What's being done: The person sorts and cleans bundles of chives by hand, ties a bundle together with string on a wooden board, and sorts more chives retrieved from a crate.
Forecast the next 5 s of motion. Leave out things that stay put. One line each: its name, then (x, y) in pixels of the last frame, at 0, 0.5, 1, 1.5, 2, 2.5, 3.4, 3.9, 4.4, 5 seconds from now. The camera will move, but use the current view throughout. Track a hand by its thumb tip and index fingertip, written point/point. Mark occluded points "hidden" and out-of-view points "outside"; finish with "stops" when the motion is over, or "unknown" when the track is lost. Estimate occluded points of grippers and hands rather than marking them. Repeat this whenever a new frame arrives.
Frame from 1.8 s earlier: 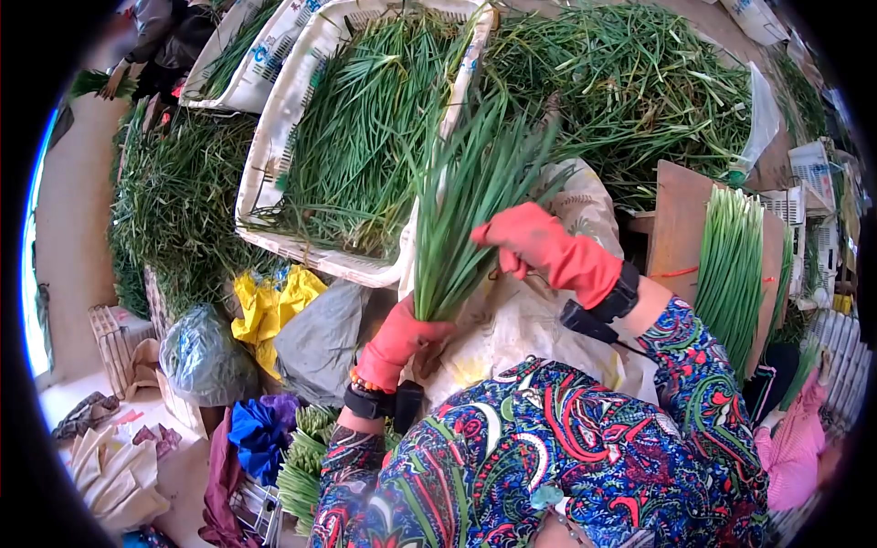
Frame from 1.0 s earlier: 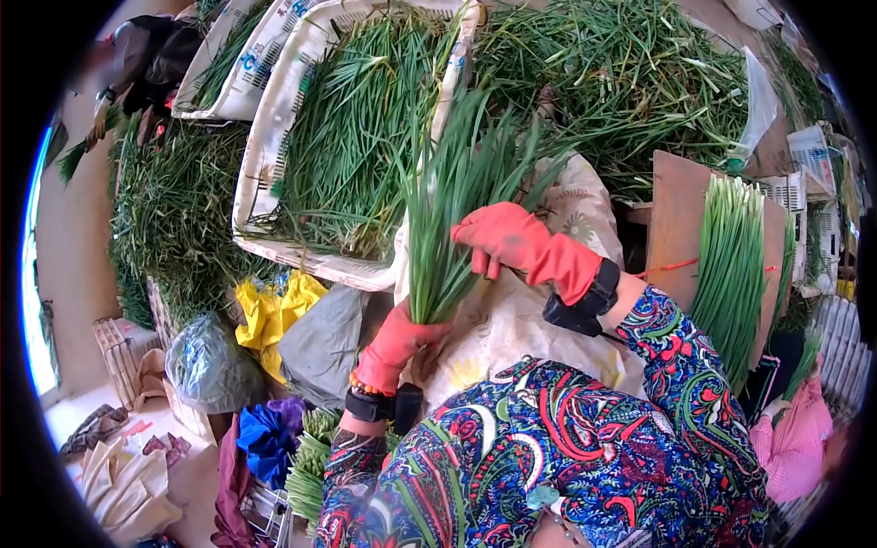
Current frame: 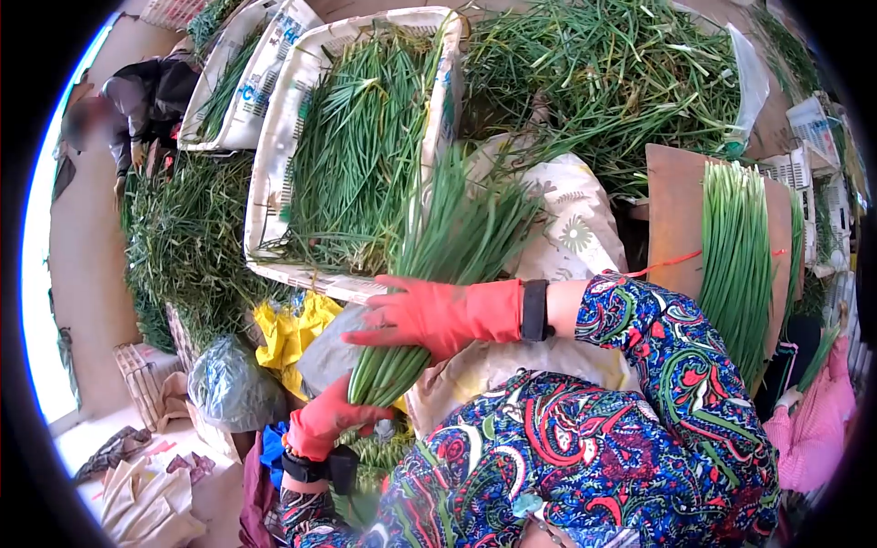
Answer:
handful of green chives: (438, 267) (436, 299) (439, 293) (460, 275) (450, 281) (451, 236) (495, 238) (689, 262) (723, 291) (733, 306)
left hand: (389, 415)/(391, 384) (390, 417)/(389, 384) (391, 414)/(386, 374) (389, 384)/(390, 346) (386, 379)/(387, 342) (409, 357)/(412, 362) (290, 323)/(295, 295) (536, 214)/(552, 207) (653, 253)/(685, 256) (521, 132)/(536, 129)
right hand: (434, 371)/(345, 339) (519, 167)/(498, 156) (470, 191)/(473, 196) (519, 54)/(474, 87) (525, 233)/(522, 228) (446, 364)/(376, 301) (519, 225)/(455, 175) (719, 265)/(697, 198) (743, 285)/(729, 221) (726, 346)/(711, 304)

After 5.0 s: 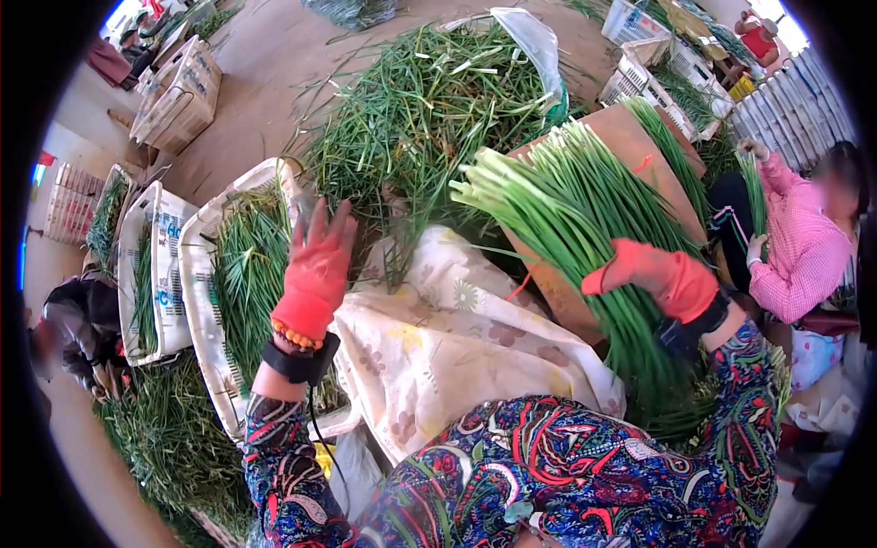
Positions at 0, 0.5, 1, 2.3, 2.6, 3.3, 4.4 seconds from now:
handful of green chives: (582, 253) (553, 298) (545, 307) (538, 315) (556, 304) (556, 300) (651, 185)
left hand: (345, 251)/(355, 240) (495, 231)/(478, 171) (482, 245)/(479, 229) (234, 176)/(230, 178) (258, 162)/(244, 156) (348, 169)/(344, 190) (411, 194)/(398, 154)
right hand: (593, 289)/(568, 265) (575, 319)/(527, 327) (574, 336)/(525, 350) (571, 349)/(523, 355) (580, 335)/(536, 335) (585, 339)/(535, 335) (665, 221)/(679, 178)

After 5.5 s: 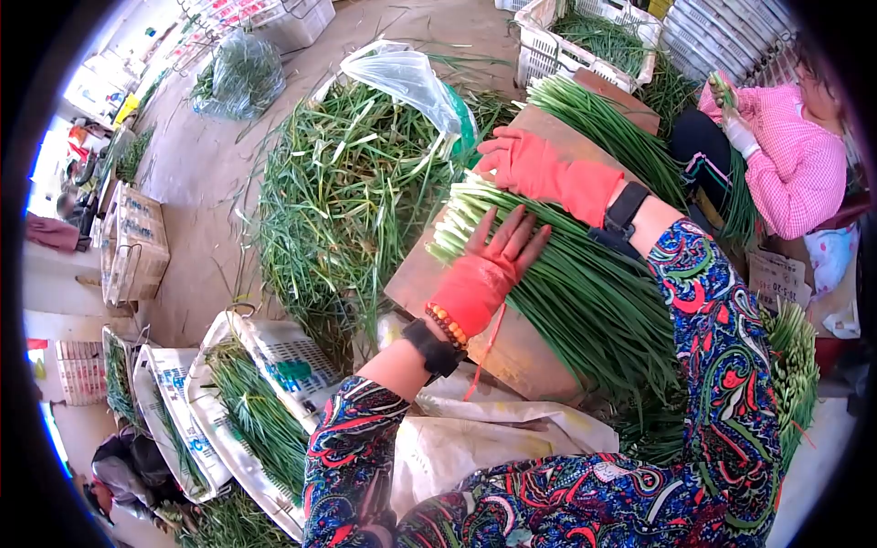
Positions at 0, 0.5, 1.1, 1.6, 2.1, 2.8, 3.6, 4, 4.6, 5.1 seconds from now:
large bundle of trimmed chives: (569, 267) (566, 269) (559, 261) (575, 264) (568, 264) (567, 260) (564, 279) (559, 287) (562, 287) (570, 291)
red tying string: (491, 342) (491, 342) (491, 342) (491, 342) (491, 342) (491, 342) (491, 342) (491, 342) (500, 348) (546, 221)
left hand: (513, 256)/(547, 227) (514, 261)/(546, 228) (537, 247)/(526, 193) (499, 167)/(492, 168) (310, 131)/(290, 113) (484, 152)/(473, 149) (517, 262)/(547, 224) (525, 270)/(549, 223) (522, 283)/(544, 219) (524, 281)/(542, 226)
right hand: (502, 186)/(494, 183) (478, 145)/(463, 133) (562, 203)/(559, 205) (562, 204)/(560, 204) (561, 206)/(558, 204) (563, 209)/(557, 207) (551, 229)/(540, 210) (532, 209)/(529, 208) (556, 183)/(567, 186) (552, 238)/(543, 228)

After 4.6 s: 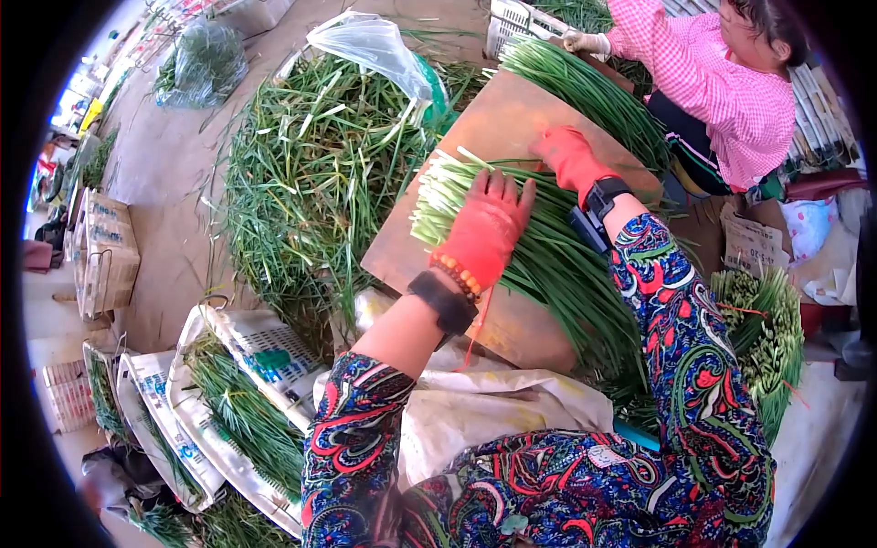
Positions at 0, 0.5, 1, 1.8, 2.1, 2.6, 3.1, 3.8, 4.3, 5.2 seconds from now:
large bundle of trimmed chives: (548, 247) (557, 249) (541, 249) (558, 247) (564, 243) (564, 241) (546, 234) (553, 247) (578, 250) (605, 94)
red tying string: (482, 318) (527, 191) (484, 334) (545, 195) (548, 194) (541, 214) (521, 210) (545, 233) (536, 231) (477, 295)
left hand: (504, 246)/(525, 178) (507, 244)/(524, 185) (472, 334)/(487, 322) (523, 220)/(522, 216) (524, 218)/(523, 217) (525, 218)/(522, 214) (533, 224)/(525, 194) (534, 259)/(531, 243) (520, 302)/(526, 289) (502, 128)/(491, 72)
right hand: (533, 146)/(544, 149) (535, 197)/(525, 187) (535, 196)/(529, 183) (553, 184)/(535, 185) (563, 185)/(543, 187) (543, 209)/(525, 195) (545, 203)/(529, 190) (570, 191)/(550, 205) (517, 259)/(484, 267) (582, 165)/(556, 153)

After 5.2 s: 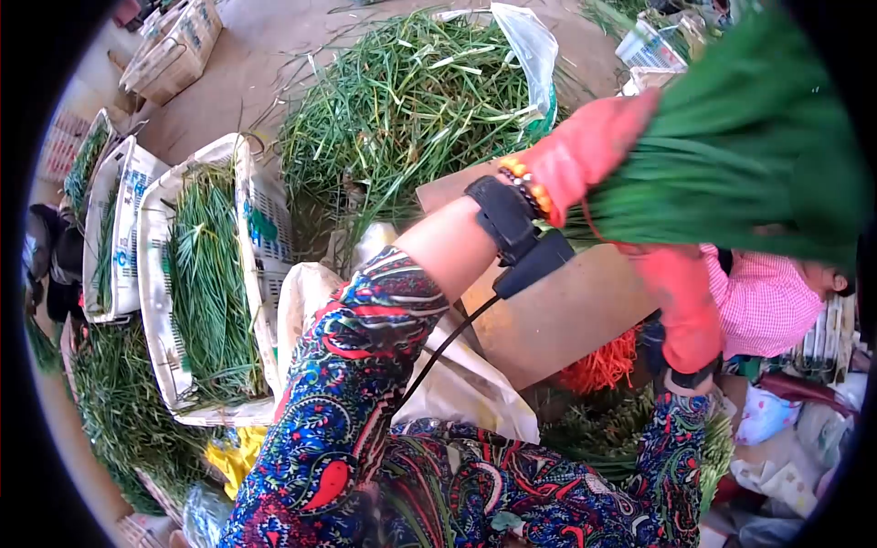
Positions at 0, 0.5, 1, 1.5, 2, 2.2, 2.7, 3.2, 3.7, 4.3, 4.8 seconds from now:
large bundle of trimmed chives: (699, 178) (645, 226) (606, 253) (612, 253) (620, 242) (614, 243) (609, 230) (605, 233) (607, 257) (645, 283) (615, 265)
red tying string: (589, 216) (598, 235) (577, 255) (576, 253) (600, 233) (594, 237) (598, 234) (578, 252) (580, 253) (610, 276) (595, 270)
left hand: (640, 146)/(649, 113) (595, 134)/(602, 135) (476, 167)/(482, 159) (548, 267)/(568, 194) (555, 256)/(589, 195) (562, 267)/(582, 199) (573, 230)/(587, 192) (569, 240)/(590, 192) (571, 272)/(578, 280) (569, 314)/(573, 291) (565, 271)/(598, 226)
right hand: (649, 222)/(633, 205) (568, 281)/(555, 276) (554, 281)/(536, 285) (559, 285)/(540, 291) (627, 245)/(606, 256) (635, 204)/(619, 222) (622, 251)/(605, 258) (570, 298)/(557, 309) (587, 308)/(569, 312) (613, 332)/(606, 312) (549, 339)/(533, 339)

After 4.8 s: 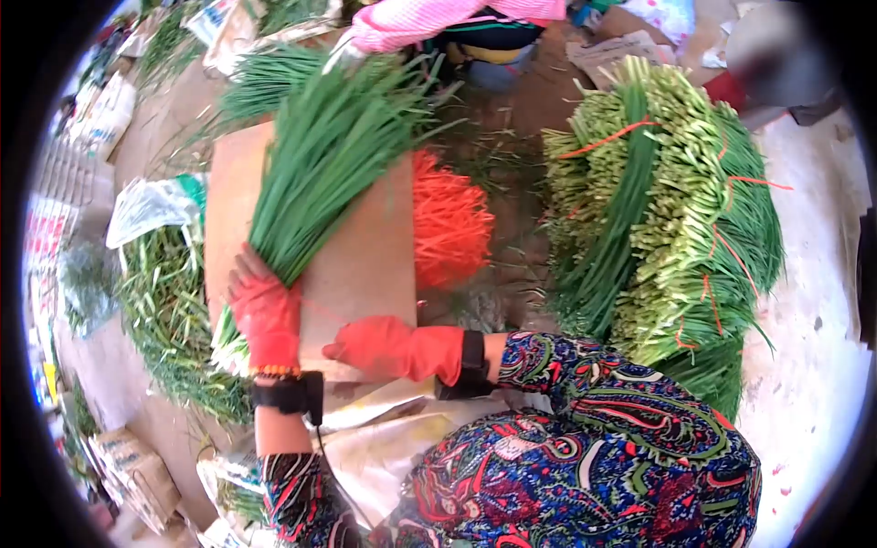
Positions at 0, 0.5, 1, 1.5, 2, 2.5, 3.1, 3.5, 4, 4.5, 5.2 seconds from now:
large bundle of trimmed chives: (304, 205) (289, 223) (249, 218) (818, 275) (788, 312) hidden hidden hidden hidden hidden hidden
red tying string: (257, 291) (268, 285) (275, 310) (813, 261) (788, 299) hidden hidden hidden hidden hidden hidden
red tying string: hidden hidden hidden hidden hidden hidden (455, 227) (506, 208) (187, 538) (261, 289) (236, 357)
left hand: (295, 277)/(240, 243) (260, 302)/(237, 287) (226, 463)/(197, 410) (190, 385)/(186, 366) (180, 345)/(172, 324) (181, 430)/(179, 408) (213, 491)/(210, 474) (221, 473)/(218, 457) (250, 523)/(242, 510) outside outside
right hand: (326, 362)/(339, 358) (318, 287)/(304, 290) (342, 290)/(270, 258) (807, 314)/(808, 280) (772, 291)/(769, 282) (757, 188)/(727, 180) (479, 237)/(491, 210) (548, 199)/(546, 197) (182, 477)/(175, 452) (260, 174)/(237, 161) (297, 337)/(279, 315)

